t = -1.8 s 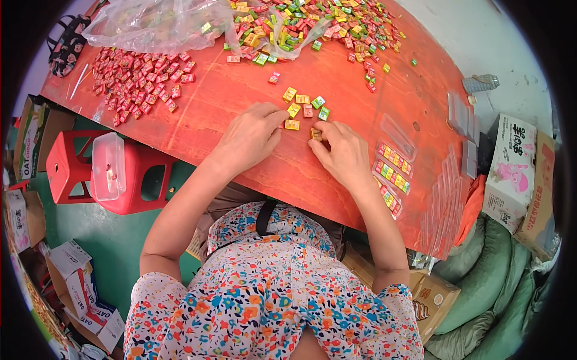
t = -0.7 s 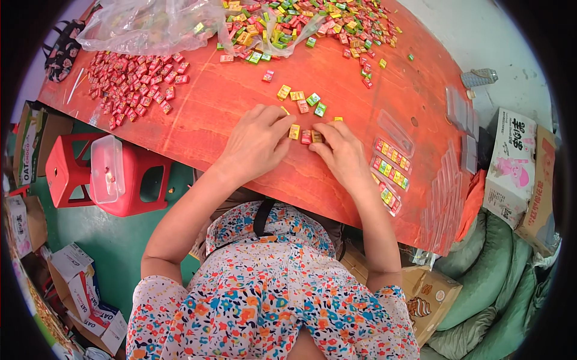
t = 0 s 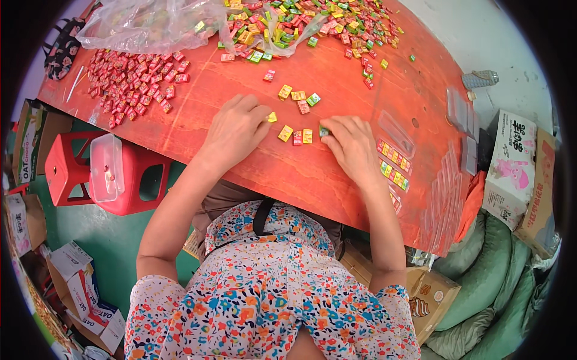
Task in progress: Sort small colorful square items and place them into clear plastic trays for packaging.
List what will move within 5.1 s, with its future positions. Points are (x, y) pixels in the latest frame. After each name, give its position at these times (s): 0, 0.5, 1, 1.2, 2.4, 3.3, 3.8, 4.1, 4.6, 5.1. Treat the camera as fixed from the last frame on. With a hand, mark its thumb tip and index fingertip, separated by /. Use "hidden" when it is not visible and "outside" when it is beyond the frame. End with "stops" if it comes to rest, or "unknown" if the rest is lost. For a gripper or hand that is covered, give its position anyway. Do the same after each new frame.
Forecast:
yellow wrapped candy: (285, 133) (285, 133) (285, 133) (285, 133) (371, 128) (388, 133) (397, 136) stops
yellow wrapped candy: (307, 136) (307, 136) (307, 136) (307, 136) (380, 136) (395, 141) (402, 143) stops
red wrapped candy: (298, 138) (298, 138) (298, 138) (298, 138) (384, 133) (396, 138) (401, 140) stops
yellow wrapped candy: (271, 117) (274, 136) (274, 136) (274, 136) (367, 127) (383, 130) (392, 131) stops
green wrapped candy: (324, 131) (317, 137) (317, 137) (317, 137) (388, 140) (400, 145) (406, 147) (406, 147) (406, 147) hidden
green wrapped candy: (313, 100) (313, 100) (336, 128) (347, 116) hidden hidden hidden hidden hidden hidden
yellow wrapped candy: (285, 91) (286, 94) (251, 128) hidden hidden hidden (388, 127) (388, 127) (388, 127) hidden
yellow wrapped candy: (338, 140) (338, 140) (338, 140) (338, 140) (397, 152) (406, 152) (409, 152) (409, 152) (409, 152) hidden
left hand: (267, 124)/(267, 112) (284, 102)/(289, 83) (256, 132)/(260, 113) (261, 146)/(265, 124) (364, 132)/(363, 120) (371, 151)/(382, 119) (368, 133)/(370, 104) (356, 161)/(363, 132) (359, 149)/(365, 130) (378, 124)/(380, 118)
right hand: (325, 138)/(326, 122) (316, 108)/(320, 95) (338, 131)/(337, 117) (350, 124)/(351, 108) (378, 143)/(384, 131) (381, 145)/(392, 121) (432, 145)/(427, 129) (425, 156)/(422, 149) (413, 167)/(416, 161) (401, 145)/(404, 137)

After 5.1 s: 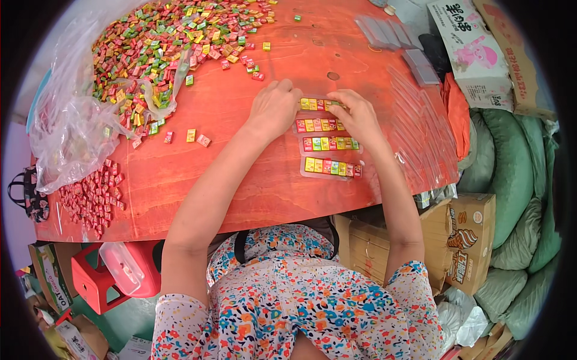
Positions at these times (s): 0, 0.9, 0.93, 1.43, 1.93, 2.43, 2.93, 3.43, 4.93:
red wrapped candy: (169, 137) (169, 137) (169, 137) (236, 115) (307, 101) hidden hidden hidden hidden
clear plastic tray: (319, 104) (307, 106) (307, 106) (298, 107) (298, 107) (298, 107) (298, 107) (298, 107) (338, 136)
clear tray of candies: (320, 125) (320, 125) (320, 125) (320, 125) (320, 125) (320, 125) (320, 125) (320, 125) (330, 145)
yellow wrapped candy: hidden hidden hidden (208, 186) (206, 187) (206, 187) (226, 165) hidden (226, 150)
left hand: (296, 103)/(294, 96) (306, 109)/(303, 104) (299, 117)/(296, 111) (209, 186)/(204, 182) (207, 186)/(203, 184) (205, 186)/(201, 184) (225, 156)/(223, 153) (261, 123)/(259, 117) (303, 132)/(291, 123)
right hand: (332, 106)/(331, 96) (323, 104)/(320, 95) (318, 102)/(316, 93) (174, 137)/(174, 128) (308, 105)/(309, 97) (310, 111)/(307, 101) (261, 136)/(259, 121) (350, 103)/(352, 97) (346, 132)/(354, 121)

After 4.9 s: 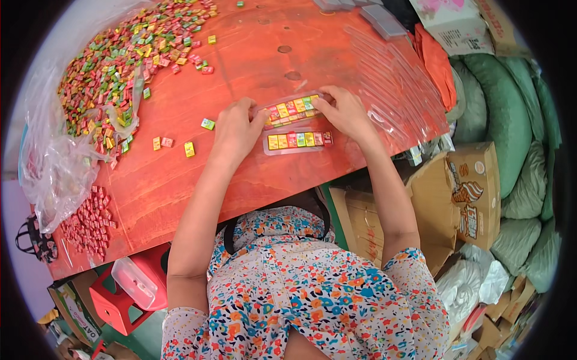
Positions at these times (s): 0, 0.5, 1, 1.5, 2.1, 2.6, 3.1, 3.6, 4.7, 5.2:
clear plastic tray: (290, 107) (300, 133) (352, 155) (425, 202) (373, 198) (371, 195) hidden hidden hidden hidden
clear tray of candies: (293, 119) (298, 142) hidden hidden (356, 206) (355, 208) hidden hidden hidden hidden
clear tray of candies: (294, 123) (298, 146) hidden hidden (351, 209) (350, 211) hidden hidden hidden hidden
clear tray of candies: (298, 140) (299, 150) hidden hidden (346, 213) (346, 215) hidden hidden hidden hidden
clear plastic tray: hidden (387, 129) (387, 129) (387, 129) (387, 129) (387, 129) (387, 129) (387, 129) (358, 94) (268, 93)
clear plastic tray: hidden hidden (387, 112) (387, 112) (387, 112) (387, 112) (387, 112) (387, 112) (374, 78) (272, 64)
left hand: (265, 112)/(253, 106) (268, 135)/(255, 126) (292, 135)/(284, 129) (358, 180)/(371, 158) (342, 178)/(355, 160) (344, 178)/(356, 161) (352, 184)/(363, 168) (357, 190)/(362, 179) (336, 214)/(339, 199) (294, 207)/(291, 189)
right hand: (312, 102)/(320, 89) (320, 124)/(327, 114) (340, 148)/(338, 141) (426, 210)/(423, 204) (368, 203)/(367, 204) (360, 204)/(364, 189) (400, 192)/(403, 184) (396, 120)/(400, 106) (346, 99)/(353, 73) (269, 102)/(266, 71)

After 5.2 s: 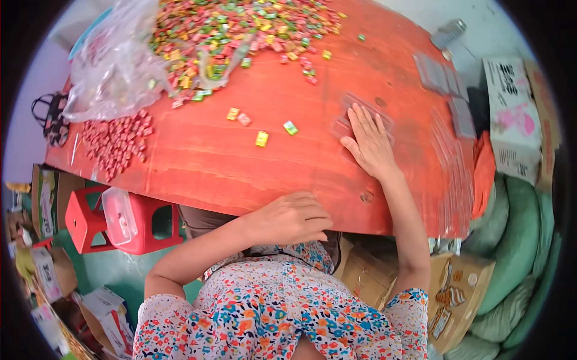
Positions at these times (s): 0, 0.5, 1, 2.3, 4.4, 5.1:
clear plastic tray: (352, 133) (353, 160) (353, 160) (353, 160) (353, 160) hidden
clear plastic tray: (370, 112) (343, 133) stops
yellow wrapped candy: (261, 139) (261, 139) (261, 139) (258, 161) (234, 173) (234, 173)
orange-yellow wrapped candy: (233, 113) (233, 113) (233, 113) (227, 171) hidden (221, 177)
pink wrapped candy: hidden hidden hidden hidden (269, 159) (259, 167)
left hand: (320, 240)/(326, 224) (245, 140)/(232, 107) (252, 138)/(222, 101) (229, 170)/(223, 156) (253, 148)/(247, 144) (218, 177)/(214, 174)
right hand: (342, 139)/(352, 110) (285, 43)/(294, 27) (251, 91)/(249, 72) (274, 164)/(263, 155) (288, 162)/(287, 148) (279, 170)/(275, 154)

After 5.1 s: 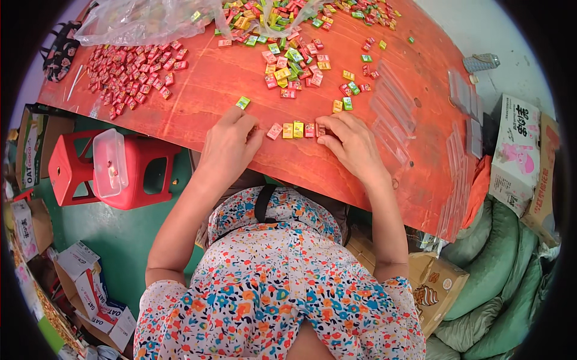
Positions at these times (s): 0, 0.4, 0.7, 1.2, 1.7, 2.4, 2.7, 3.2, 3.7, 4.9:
yellow wrapped candy: (298, 130) (298, 130) (298, 130) (298, 130) (298, 130) (298, 130) (298, 130) (298, 130) (298, 130) (404, 141)
orange-yellow wrapped candy: (288, 130) (288, 130) (288, 130) (288, 130) (288, 130) (288, 130) (288, 130) (288, 130) (288, 130) (404, 138)
red wrapped candy: (309, 130) (309, 130) (309, 130) (309, 130) (309, 130) (309, 130) (309, 130) (309, 130) (309, 130) (405, 144)
pink wrapped candy: (320, 130) (321, 130) (323, 130) (323, 130) (323, 130) (323, 130) (323, 130) (323, 130) (323, 130) (405, 148)
red wrapped candy: hidden hidden hidden hidden hidden (334, 134) (333, 134) (273, 133) hidden hidden
green wrapped candy: (347, 103) (347, 103) (347, 103) (347, 103) (347, 103) (347, 103) (347, 103) (347, 103) (346, 113) (409, 151)
left hand: (258, 130)/(253, 126) (257, 123)/(253, 117) (266, 100)/(263, 88) (274, 142)/(275, 122) (284, 139)/(281, 118) (284, 140)/(282, 117) (284, 142)/(282, 115) (255, 147)/(251, 108) (281, 145)/(283, 118) (372, 144)/(376, 128)
right hand: (322, 138)/(322, 121) (323, 138)/(324, 120) (350, 116)/(351, 100) (347, 94)/(344, 82) (344, 90)/(348, 86) (352, 114)/(354, 99) (337, 139)/(337, 119) (275, 140)/(276, 121) (348, 124)/(348, 105) (394, 153)/(398, 139)

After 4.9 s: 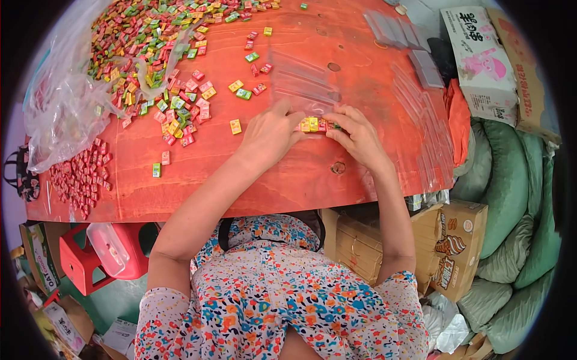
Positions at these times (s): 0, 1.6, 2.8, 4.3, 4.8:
pink wrapped candy: (166, 157) hidden (173, 175) hidden (163, 180)
red wrapped candy: hidden hidden (204, 168) (204, 168) (214, 163)
left hand: (300, 136)/(297, 119) (212, 167)/(182, 127) (176, 182)/(167, 167) (196, 170)/(184, 160) (170, 182)/(160, 166)
right hand: (330, 132)/(328, 116) (205, 138)/(191, 110) (230, 149)/(223, 137) (215, 151)/(202, 139) (227, 167)/(225, 150)

